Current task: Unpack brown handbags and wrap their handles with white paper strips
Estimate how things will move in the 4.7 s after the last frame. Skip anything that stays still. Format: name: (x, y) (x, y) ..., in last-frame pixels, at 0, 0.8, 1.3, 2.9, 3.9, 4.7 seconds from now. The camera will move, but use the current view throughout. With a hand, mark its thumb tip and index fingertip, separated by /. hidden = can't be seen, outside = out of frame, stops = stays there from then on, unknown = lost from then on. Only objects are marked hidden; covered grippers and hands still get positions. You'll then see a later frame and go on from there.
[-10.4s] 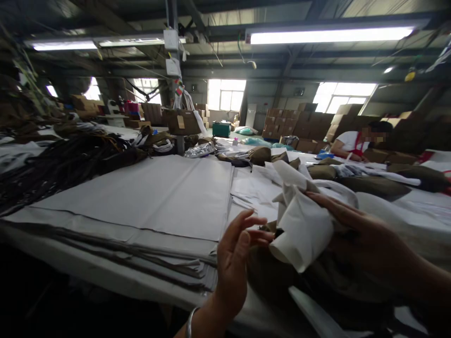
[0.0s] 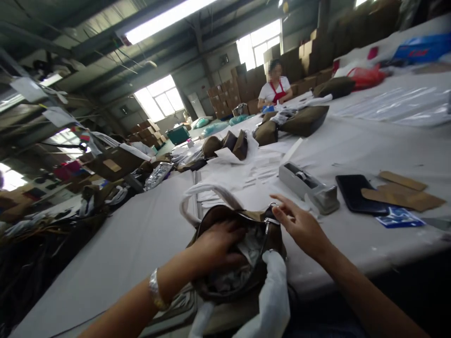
brown handbag with white-wrapped handles and leopard charm: (238, 263) (235, 268) (241, 260) (229, 274) (212, 260) (223, 250)
crumpled white stuffing paper: (240, 258) (231, 266) hidden hidden hidden hidden
left hand: (246, 256)/(250, 230) (270, 223)/(280, 221) (202, 240)/(209, 244) (195, 245)/(196, 227) (133, 229)/(138, 248) (193, 217)/(204, 230)
right hand: (273, 207)/(271, 199) (271, 209)/(278, 221) (289, 199)/(296, 209) (260, 223)/(253, 216) (286, 208)/(286, 206) (286, 211)/(286, 207)

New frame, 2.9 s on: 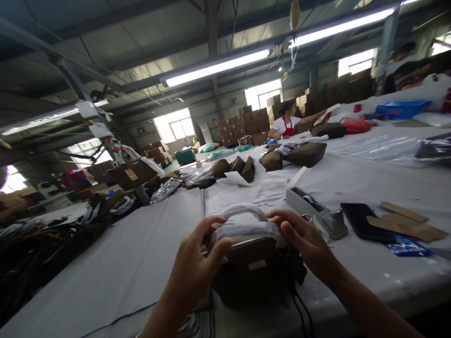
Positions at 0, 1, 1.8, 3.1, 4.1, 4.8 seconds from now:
brown handbag with white-wrapped handles and leopard charm: (254, 268) (232, 261) (247, 250) (245, 272) stops
white serrated paper strip: hidden hidden hidden (255, 234) (263, 222) (256, 234)
left hand: (227, 234)/(222, 225) (172, 218)/(172, 237) (223, 214)/(229, 227) (259, 233)/(247, 225) (233, 215)/(246, 223) (249, 218)/(244, 208)
right hand: (279, 224)/(271, 221) (296, 228)/(295, 226) (295, 232)/(295, 228) (265, 253)/(270, 261) (271, 239)/(273, 249) (261, 244)/(259, 249)

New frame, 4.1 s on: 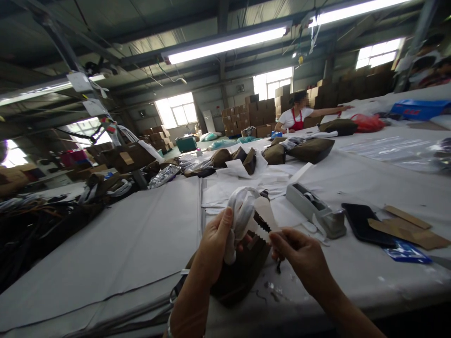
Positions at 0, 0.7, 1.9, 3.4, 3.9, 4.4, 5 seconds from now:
brown handbag with white-wrapped handles and leopard charm: (236, 268) (239, 268) (247, 273) (251, 271) (249, 268) (252, 260) (254, 241)
white serrated paper strip: (262, 218) (255, 230) (251, 194) (251, 202) (272, 220) (269, 201) (255, 206)
left hand: (231, 208)/(244, 217) (248, 213)/(243, 202) (254, 192)/(248, 187) (243, 184)/(231, 162) (231, 187)/(239, 193) (260, 209)/(259, 193) (233, 191)/(248, 180)
right hand: (269, 236)/(270, 246) (258, 242)/(256, 246) (259, 215)/(253, 185) (259, 217)/(249, 219) (285, 219)/(271, 210) (272, 200)/(270, 196) (311, 230)/(305, 224)

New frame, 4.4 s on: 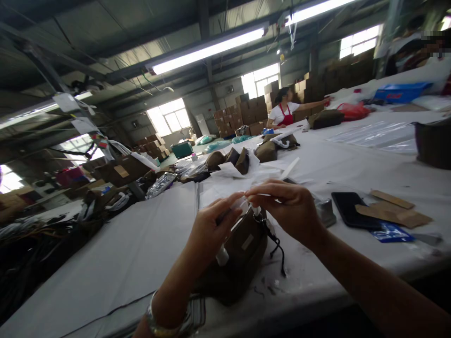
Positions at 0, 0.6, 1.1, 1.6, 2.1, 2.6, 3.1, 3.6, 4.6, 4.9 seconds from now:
brown handbag with white-wrapped handles and leopard charm: (236, 258) (238, 240) (244, 247) (238, 249) stops
white serrated paper strip: (244, 201) (234, 207) (228, 235) (230, 248) stops
thin tag string: hidden hidden hidden hidden (353, 264) (298, 296) (283, 258) (280, 258) (289, 264) (282, 265)
left hand: (240, 209)/(241, 194) (216, 195)/(228, 182) (226, 218)/(223, 192) (250, 300)/(260, 292) (314, 314)/(327, 319) (292, 304)/(302, 309) (263, 269)/(265, 257) (265, 267)/(268, 257) (254, 260)/(255, 269) (273, 268)/(274, 264)
right hand: (248, 200)/(244, 197) (295, 222)/(290, 217) (302, 252)/(292, 247) (300, 251)/(291, 249) (372, 268)/(366, 273) (313, 303)/(298, 294) (309, 261)/(301, 256) (299, 263)/(291, 257) (311, 266)/(306, 260) (296, 264)/(294, 265)

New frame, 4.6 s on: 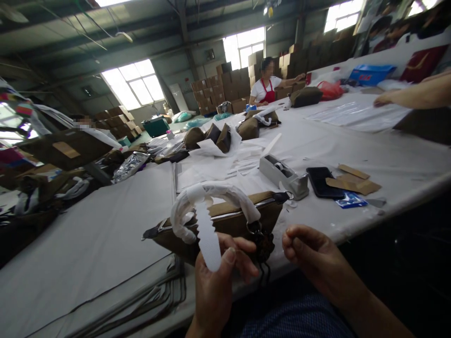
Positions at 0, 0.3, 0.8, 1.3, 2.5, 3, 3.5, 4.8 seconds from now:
small white tissue sheet: hidden hidden hidden hidden hidden (255, 178) (385, 214) (271, 284)
left hand: (234, 243)/(236, 251) (254, 247)/(255, 242) (260, 248)/(263, 244) (259, 245)/(264, 250) unknown
right hand: (292, 242)/(288, 236) (277, 240)/(275, 240) (270, 243)/(270, 244) (265, 246)/(266, 248) (279, 228)/(268, 235) (250, 177)/(251, 178) (340, 176)/(332, 178) (264, 253)/(259, 265)

